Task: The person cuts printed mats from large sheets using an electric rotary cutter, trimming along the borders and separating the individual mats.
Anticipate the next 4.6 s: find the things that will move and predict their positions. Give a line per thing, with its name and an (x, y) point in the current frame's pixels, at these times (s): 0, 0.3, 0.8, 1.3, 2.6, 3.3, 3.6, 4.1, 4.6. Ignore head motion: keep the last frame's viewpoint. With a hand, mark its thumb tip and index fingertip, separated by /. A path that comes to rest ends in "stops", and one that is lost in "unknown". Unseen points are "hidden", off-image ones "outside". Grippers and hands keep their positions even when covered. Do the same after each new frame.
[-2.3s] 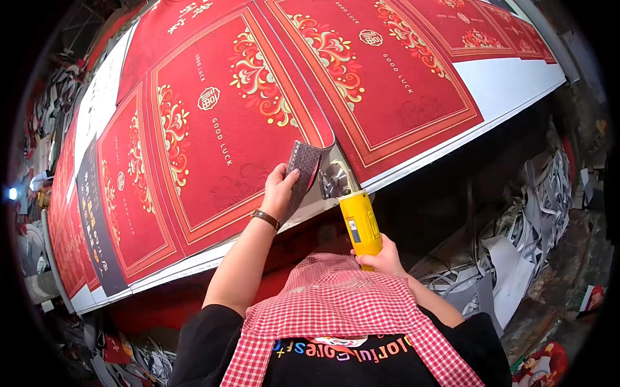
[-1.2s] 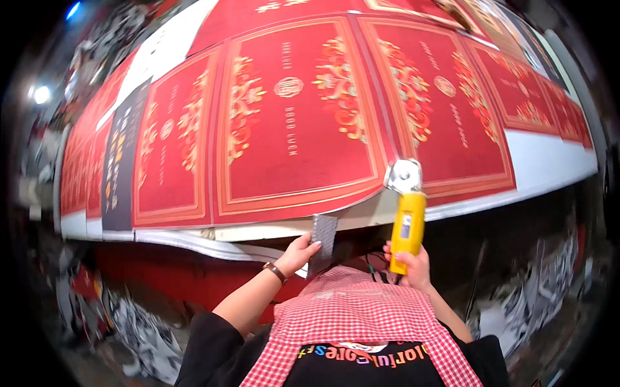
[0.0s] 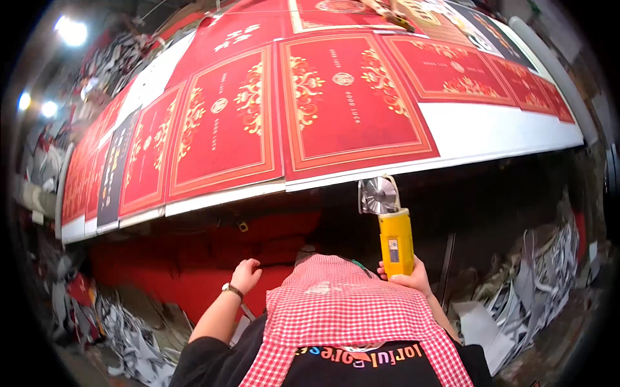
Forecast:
yellow electric rotary cutter: (394, 237) (415, 263) (313, 227) (269, 205) (287, 190) (345, 178) (376, 175) (416, 169) (443, 172)
left hand: (260, 271)/(257, 265) (277, 210)/(275, 199) (266, 179)/(269, 163) (232, 157)/(230, 149) (232, 158)/(231, 149) (302, 150)/(295, 130) (309, 164)/(296, 133) stops
right hand: (390, 278)/(391, 254) (398, 294)/(406, 280) (297, 250)/(307, 243) (246, 212)/(253, 216) (267, 187)/(274, 192) (325, 175)/(331, 180) (356, 170)/(361, 178) (399, 166)/(402, 172) (436, 175)/(430, 179)

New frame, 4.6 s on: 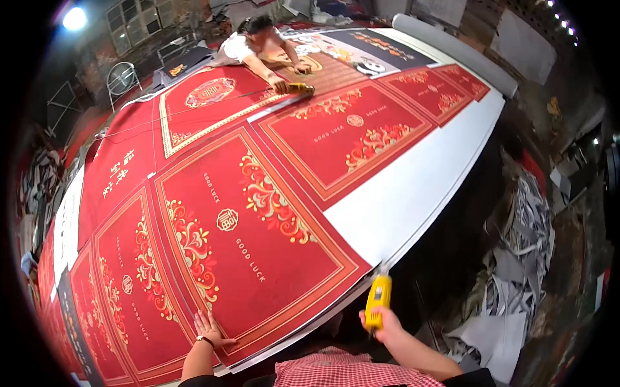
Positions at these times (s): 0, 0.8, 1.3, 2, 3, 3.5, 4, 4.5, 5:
yellow electric rotary cutter: (379, 298) (416, 304) (408, 291) (384, 267) (334, 212) (311, 186) (287, 159) (268, 137) (255, 112)
long white trim strip with gray backing: (312, 327) (312, 327) (305, 324) (289, 301) (238, 274) stops
left hand: (238, 344)/(206, 312) (342, 306)/(342, 298) (338, 304)/(337, 299) (295, 295)/(293, 283) (288, 240)/(247, 235) (291, 241)/(247, 236) (290, 241)/(246, 236) (290, 244)/(247, 239) (289, 248)/(247, 240)
right hand: (372, 311)/(367, 309) (426, 326)/(425, 317) (418, 313)/(419, 301) (393, 290)/(395, 277) (341, 233)/(343, 224) (315, 205)/(318, 199) (290, 174)/(293, 171) (268, 151)/(273, 149) (256, 127)/(259, 124)

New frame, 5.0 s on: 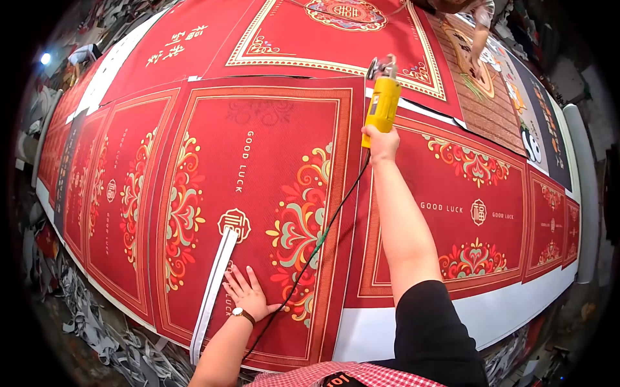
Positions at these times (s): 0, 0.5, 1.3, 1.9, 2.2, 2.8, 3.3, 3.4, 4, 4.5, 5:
yellow electric rotary cutter: (383, 103) (385, 337) outside outside outside (301, 380) (307, 353) (308, 348) (332, 337) (370, 332) (410, 328)
red Good Luck mat: (233, 225) (233, 225) (233, 225) (233, 225) (235, 227) (195, 179) (204, 195) (203, 196) (206, 199) (204, 199) (233, 238)
left hand: (280, 308)/(243, 267) (279, 302)/(245, 268) outside (273, 371)/(286, 355) (266, 366)/(274, 362) (161, 276)/(155, 266) (169, 282)/(162, 271) (170, 282)/(163, 271) (171, 281)/(162, 271) (171, 281)/(162, 270) (230, 335)/(250, 326)
right hand: (366, 128)/(375, 122) (375, 370)/(370, 351) outside outside outside (281, 386)/(284, 378) (284, 354)/(291, 348) (284, 348)/(292, 343) (308, 332)/(317, 327) (351, 327)/(355, 325) (394, 325)/(394, 323)

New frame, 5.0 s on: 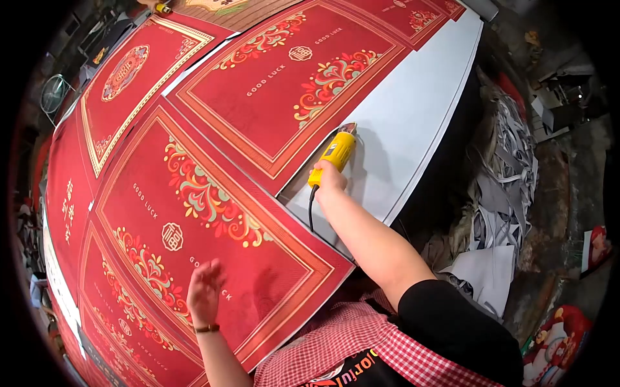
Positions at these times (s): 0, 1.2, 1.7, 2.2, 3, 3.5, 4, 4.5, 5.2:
yellow electric rotary cutter: (336, 153) (390, 89) (402, 75) (411, 64) (421, 60) (474, 86) (484, 109) (468, 90) (440, 64)
left hand: (202, 284)/(207, 264) (317, 213)/(264, 188) (317, 216)/(263, 190) (312, 217)/(263, 189) (413, 204)/(409, 206) (455, 136)/(448, 123) (446, 116)/(446, 102) (447, 118)/(446, 103) (404, 74)/(391, 59)
right hand: (317, 164)/(323, 165) (377, 95)/(379, 99) (391, 79)/(391, 84) (402, 67)/(403, 71) (417, 63)/(414, 66) (490, 100)/(478, 94) (497, 121)/(492, 116) (481, 102)/(475, 97) (450, 75)/(446, 73)

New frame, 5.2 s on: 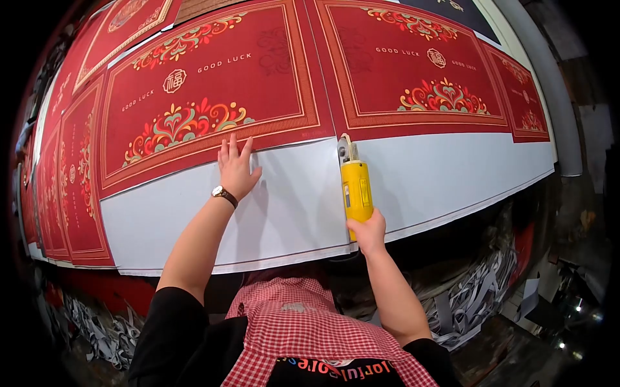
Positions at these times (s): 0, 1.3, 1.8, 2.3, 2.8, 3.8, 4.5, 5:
yellow electric rotary cutter: (356, 190) (336, 75) (325, 37) (316, 12) outside (388, 135) (363, 138) (425, 215)
wide white offcut panel: (215, 215) (215, 215) (215, 215) (215, 215) (215, 215) (215, 215) (212, 222) (208, 342)
left hand: (256, 170)/(250, 138) (254, 119)/(237, 104) (255, 119)/(237, 104) (254, 121)/(237, 105) (254, 121)/(236, 105) (326, 255)/(329, 215) (282, 261)/(286, 246) outside
right hand: (348, 219)/(358, 209) (329, 98)/(335, 93) (319, 57)/(324, 53) (309, 28)/(314, 25) (306, 9)/(312, 6) (421, 151)/(407, 131) (402, 147)/(383, 124) (451, 241)/(436, 224)

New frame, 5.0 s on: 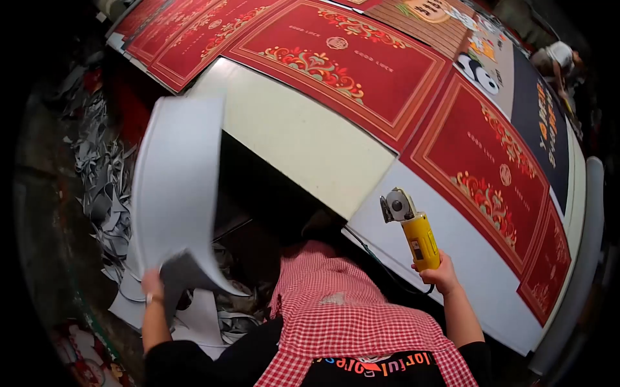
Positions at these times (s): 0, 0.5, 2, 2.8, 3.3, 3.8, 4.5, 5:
yellow electric rotary cutter: (418, 238) (429, 294) (377, 155) (419, 183) (446, 211) (473, 239) (492, 260) (503, 271)
left hand: (157, 274)/(160, 275) (256, 260)/(257, 250) (344, 115)/(353, 101) (344, 111)/(353, 100) (407, 190)/(412, 164) (409, 189)/(417, 165) stops
right hand: (421, 274)/(419, 255) (417, 325)/(423, 305) (361, 140)/(361, 150) (410, 168)/(406, 176) (438, 195)/(435, 202) (468, 226)/(463, 229) (487, 250)/(482, 253) (500, 261)/(495, 264)

